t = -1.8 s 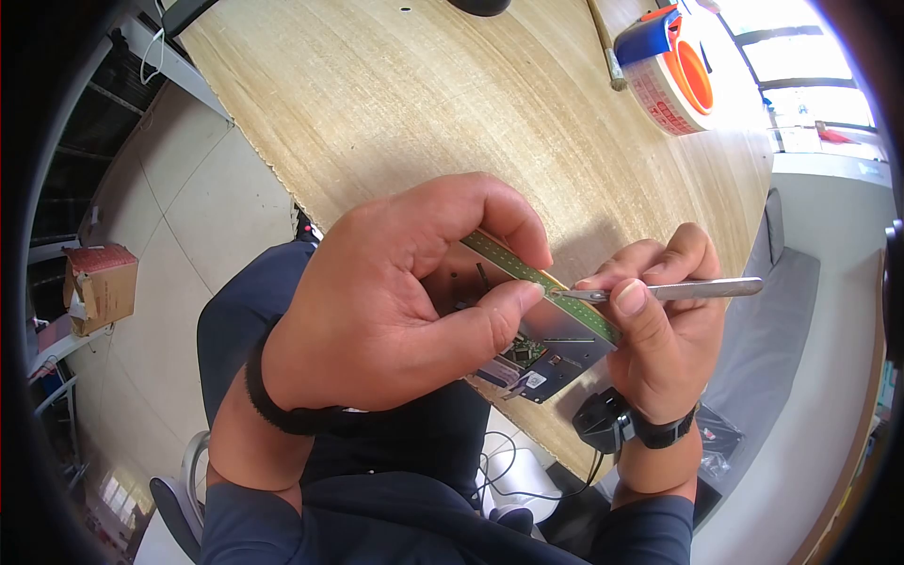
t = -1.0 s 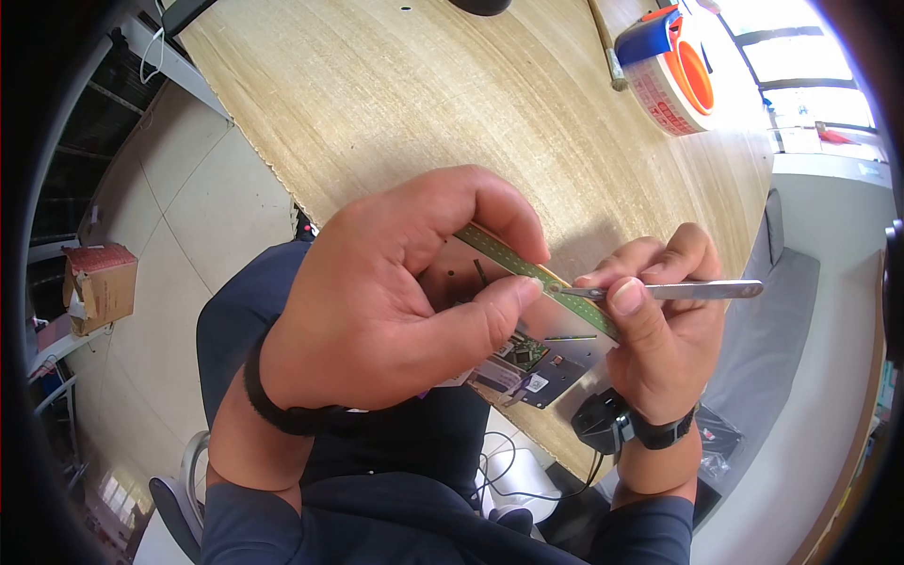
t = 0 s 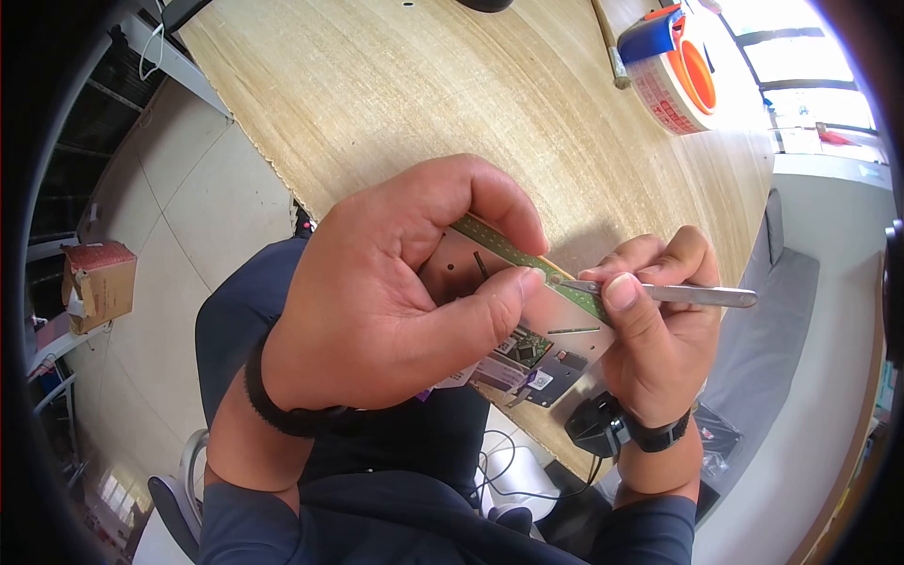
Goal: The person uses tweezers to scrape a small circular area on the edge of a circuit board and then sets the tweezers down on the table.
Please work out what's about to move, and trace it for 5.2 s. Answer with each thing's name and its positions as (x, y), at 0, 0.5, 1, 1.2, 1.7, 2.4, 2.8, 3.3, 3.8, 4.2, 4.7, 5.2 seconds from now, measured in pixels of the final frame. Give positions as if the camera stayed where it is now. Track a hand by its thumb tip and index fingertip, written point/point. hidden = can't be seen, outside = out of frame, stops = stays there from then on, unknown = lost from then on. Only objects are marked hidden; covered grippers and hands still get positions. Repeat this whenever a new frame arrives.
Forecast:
left hand: (527, 291)/(528, 236) (526, 289)/(527, 233) (529, 294)/(538, 240) (526, 293)/(537, 240) (530, 293)/(537, 240) (528, 296)/(539, 243) (523, 300)/(535, 243) (517, 304)/(529, 249) (517, 303)/(529, 247) (530, 297)/(543, 243) (536, 295)/(548, 256) (540, 302)/(550, 259)

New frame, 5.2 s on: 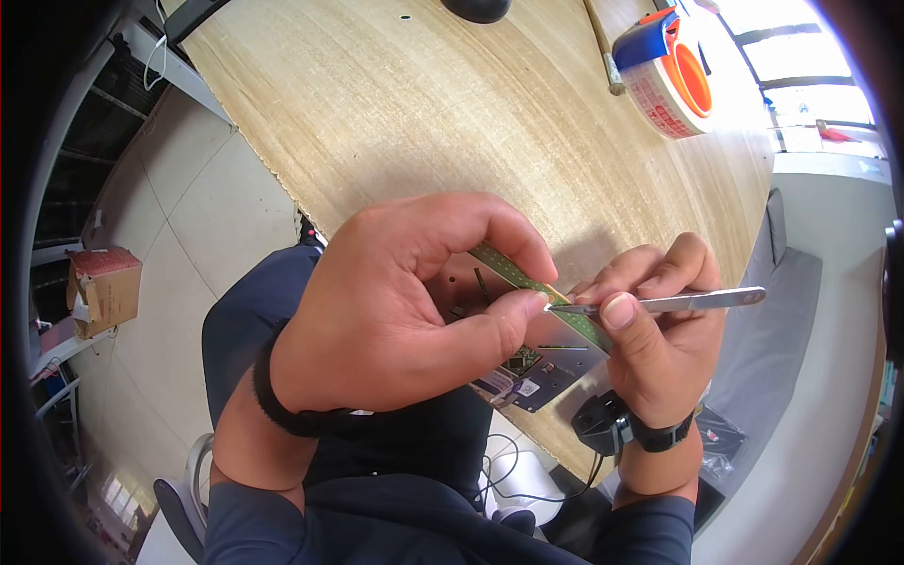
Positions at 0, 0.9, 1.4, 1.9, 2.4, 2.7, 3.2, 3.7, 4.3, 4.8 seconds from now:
green-edged circuit board with metal plate: (514, 331) (524, 332) (506, 339) (403, 401) (351, 486) (288, 493) (247, 537) (169, 560) hidden (101, 504)
metal tweezers: (660, 304) (677, 285) (652, 221) (649, 216) (648, 214) (650, 214) (650, 215) (635, 239) hidden hidden
left hand: (531, 307)/(540, 266) (532, 311)/(541, 275) (508, 283)/(511, 253) (395, 360)/(383, 334) (333, 448)/(320, 427) (264, 468)/(247, 448) (219, 517)/(205, 502) (147, 545)/(136, 533) unknown
right hand: (606, 299)/(655, 293) (650, 265)/(672, 274) (623, 223)/(631, 212) (625, 227)/(634, 204) (622, 218)/(628, 213) (618, 217)/(620, 226) (603, 217)/(617, 225) (621, 250)/(633, 268) unknown

